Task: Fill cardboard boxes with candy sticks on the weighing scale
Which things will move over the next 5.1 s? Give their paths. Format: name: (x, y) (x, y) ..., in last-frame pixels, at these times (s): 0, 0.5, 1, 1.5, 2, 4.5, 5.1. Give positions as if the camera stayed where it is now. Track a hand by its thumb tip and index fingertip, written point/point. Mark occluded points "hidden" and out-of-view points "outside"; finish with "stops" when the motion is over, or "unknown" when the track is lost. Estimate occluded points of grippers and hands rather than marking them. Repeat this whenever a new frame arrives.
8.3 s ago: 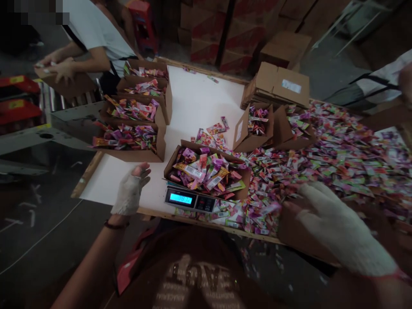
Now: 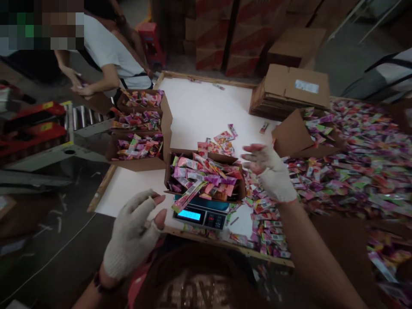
handful of red and pink candy sticks: hidden (261, 197) (240, 183) (201, 182) (201, 182) hidden hidden
bunch of pink and green candy sticks: hidden hidden hidden hidden (246, 208) (261, 178) (303, 204)
left hand: (162, 206)/(167, 198) (179, 214)/(179, 191) (183, 184)/(186, 189) (151, 195)/(155, 194) (140, 196)/(147, 191) unknown
right hand: (242, 160)/(244, 143) (260, 204)/(259, 201) (224, 175)/(208, 147) (233, 163)/(230, 137) (248, 212)/(245, 209) (263, 170)/(261, 170) (303, 187)/(310, 183)

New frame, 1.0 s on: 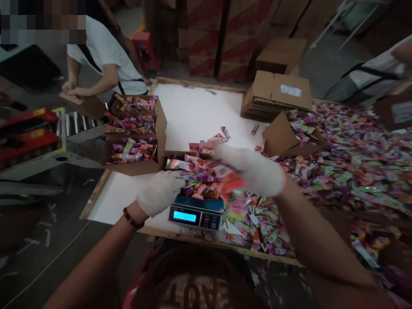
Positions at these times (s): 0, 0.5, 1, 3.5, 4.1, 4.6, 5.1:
handful of red and pink candy sticks: (229, 180) (194, 182) (194, 182) hidden hidden hidden hidden
bunch of pink and green candy sticks: hidden hidden (240, 208) (247, 174) (285, 196) (266, 179) (271, 174)
left hand: (177, 186)/(180, 191) (145, 197)/(149, 196) (135, 198)/(141, 193) unknown
right hand: (214, 173)/(199, 148) (223, 163)/(220, 139) (243, 212)/(240, 209) (248, 167)/(247, 167) (282, 179)/(291, 177) (269, 163)/(275, 161) (275, 155)/(280, 157)

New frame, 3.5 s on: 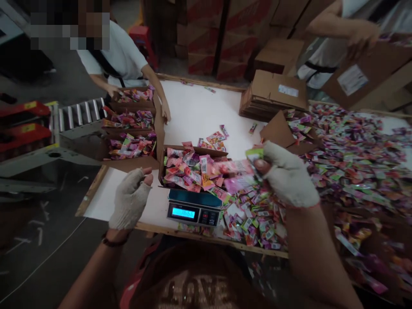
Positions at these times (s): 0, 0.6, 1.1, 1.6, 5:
bunch of pink and green candy sticks: (248, 170) (284, 191) (266, 174) (271, 170) hidden
right hand: (249, 163)/(248, 163) (282, 174)/(289, 173) (270, 158)/(275, 157) (276, 151)/(280, 154) (236, 186)/(239, 174)

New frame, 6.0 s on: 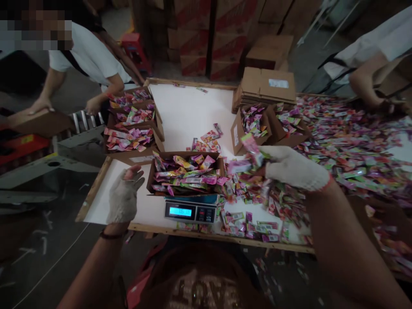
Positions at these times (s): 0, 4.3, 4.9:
right hand: (255, 174)/(243, 166) (237, 171)/(237, 160) (194, 171)/(195, 163)

